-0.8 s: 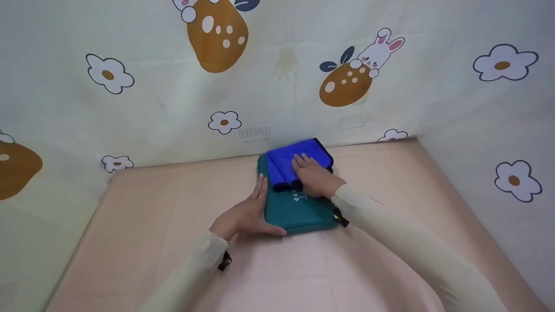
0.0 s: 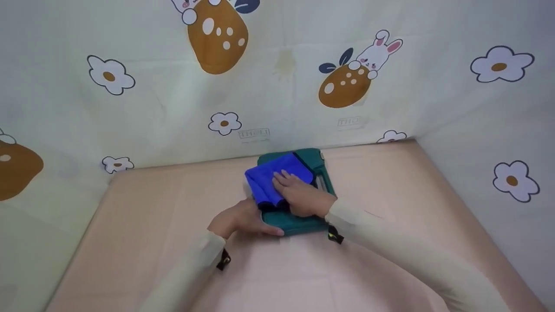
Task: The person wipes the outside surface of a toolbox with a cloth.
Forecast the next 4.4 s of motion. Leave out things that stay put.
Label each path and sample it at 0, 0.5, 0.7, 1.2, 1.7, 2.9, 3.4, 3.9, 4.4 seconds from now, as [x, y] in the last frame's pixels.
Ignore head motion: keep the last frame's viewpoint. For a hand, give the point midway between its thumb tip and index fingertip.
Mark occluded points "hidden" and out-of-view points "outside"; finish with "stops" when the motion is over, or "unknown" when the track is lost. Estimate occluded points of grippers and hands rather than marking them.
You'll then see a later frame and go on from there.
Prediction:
blue cloth with black trim: [285, 185] [276, 201] [278, 208] [281, 217] [289, 200] [297, 171] [305, 198] [313, 218] [324, 198]

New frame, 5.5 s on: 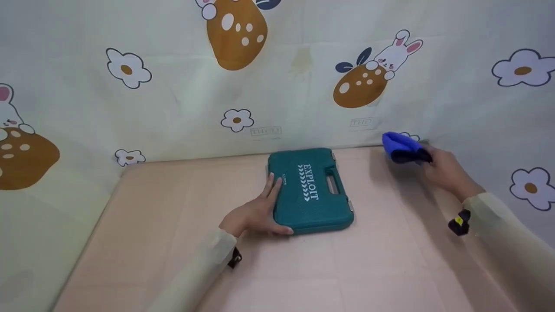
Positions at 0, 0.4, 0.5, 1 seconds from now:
blue cloth with black trim: [405, 148] [408, 185] stops
right hand: [413, 165] [405, 198] [404, 199] unknown

